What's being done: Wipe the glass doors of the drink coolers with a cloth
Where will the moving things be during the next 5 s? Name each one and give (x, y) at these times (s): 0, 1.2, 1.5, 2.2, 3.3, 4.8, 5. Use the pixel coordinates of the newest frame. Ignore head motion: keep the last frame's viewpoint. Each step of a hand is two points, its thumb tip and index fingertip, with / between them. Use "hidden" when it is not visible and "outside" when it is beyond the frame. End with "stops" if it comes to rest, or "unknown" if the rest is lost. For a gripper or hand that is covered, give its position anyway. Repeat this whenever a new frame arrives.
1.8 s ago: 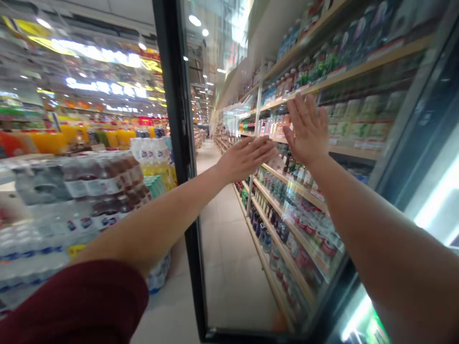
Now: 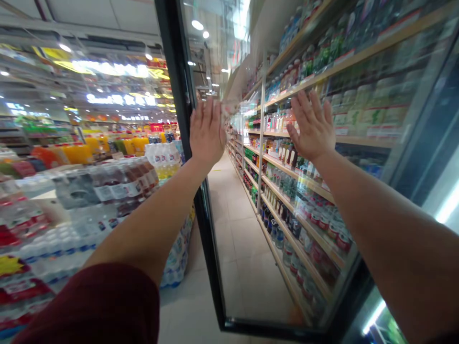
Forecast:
pale patterned cloth: (219, 111) (230, 135) (233, 133) (237, 141) (235, 133) (270, 132) (270, 133)
left hand: (228, 139)/(232, 115) (234, 157)/(242, 136) (235, 155)/(242, 135) (235, 159)/(243, 142) (239, 156)/(242, 136) (268, 141)/(271, 119) (271, 143)/(265, 110)
right hand: (288, 125)/(290, 99) (288, 124)/(288, 99) (288, 124)/(289, 100) (288, 125)/(287, 100) (287, 126)/(287, 102) (292, 125)/(291, 101) (292, 120)/(295, 86)

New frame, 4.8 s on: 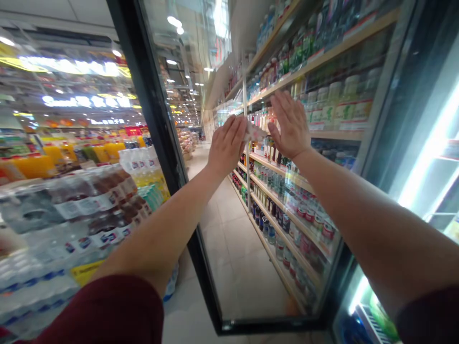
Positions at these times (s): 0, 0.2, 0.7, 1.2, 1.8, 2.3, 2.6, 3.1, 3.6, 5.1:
pale patterned cloth: (248, 131) (247, 132) (237, 143) (283, 109) (293, 104) (276, 119) (313, 101) (285, 106) (314, 84) (332, 92)
left hand: (246, 141)/(248, 118) (248, 142)/(240, 108) (220, 134)/(211, 111) (222, 139)/(210, 117) (223, 140)/(211, 117) (223, 139)/(209, 117) (222, 140)/(209, 116) (221, 140)/(210, 119) stops
right hand: (269, 123)/(267, 98) (267, 118)/(267, 83) (246, 151)/(232, 144) (283, 112)/(278, 104) (280, 113)/(287, 90) (271, 132)/(265, 111) (296, 112)/(303, 88) (279, 118)/(282, 95) (300, 96)/(311, 66) (309, 101)/(332, 76)

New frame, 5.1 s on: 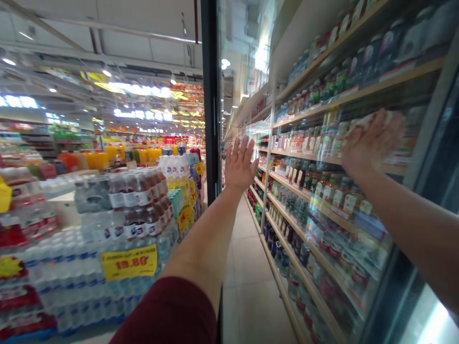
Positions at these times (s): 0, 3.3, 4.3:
pale patterned cloth: (373, 126) (328, 154) (336, 140)
right hand: (348, 132)/(373, 112) (319, 169)/(323, 141) (319, 153)/(325, 125)

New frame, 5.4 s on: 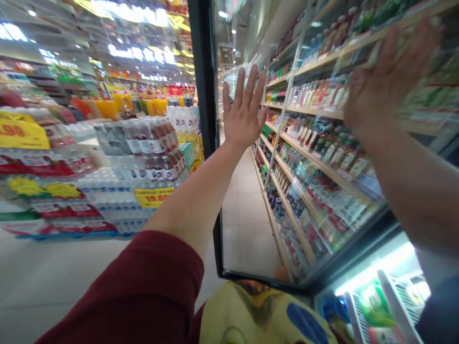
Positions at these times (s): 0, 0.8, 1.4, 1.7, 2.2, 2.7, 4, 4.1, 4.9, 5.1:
pale patterned cloth: (391, 55) (341, 72) (380, 37) (340, 62) (438, 39) (345, 37) (383, 104) (429, 108) (343, 93) (378, 60)
right hand: (351, 75)/(393, 29) (314, 90)/(328, 52) (332, 66)/(356, 21) (312, 92)/(322, 54) (397, 49)/(443, 9) (313, 59)/(330, 15) (354, 131)/(365, 97) (380, 120)/(434, 82) (314, 123)/(313, 96) (337, 84)/(371, 39)

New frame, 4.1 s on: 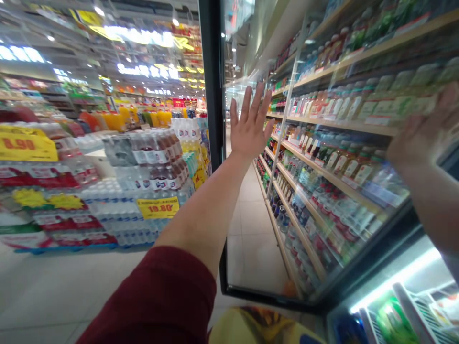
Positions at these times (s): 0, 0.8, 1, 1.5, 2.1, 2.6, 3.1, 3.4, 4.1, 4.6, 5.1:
pale patterned cloth: (430, 117) (347, 105) (379, 76) (274, 102) (269, 107) (248, 90) (290, 143) (279, 114) (267, 119) (278, 115) (291, 150)
left hand: (270, 121)/(271, 93) (269, 122)/(270, 94) (270, 122)/(271, 94) (281, 134)/(285, 112) (272, 122)/(283, 100) (256, 109)/(263, 79) (279, 140)/(305, 131) (279, 132)/(295, 111) (271, 132)/(278, 110) (282, 130)/(289, 110) (286, 156)/(304, 149)
right hand: (384, 128)/(433, 93) (320, 133)/(318, 108) (341, 97)/(370, 57) (295, 110)/(323, 42) (336, 102)/(347, 69) (349, 95)/(377, 57) (330, 106)/(352, 75) (331, 106)/(349, 76) (333, 106)/(350, 77) (335, 105)/(352, 77) (336, 105)/(354, 75)

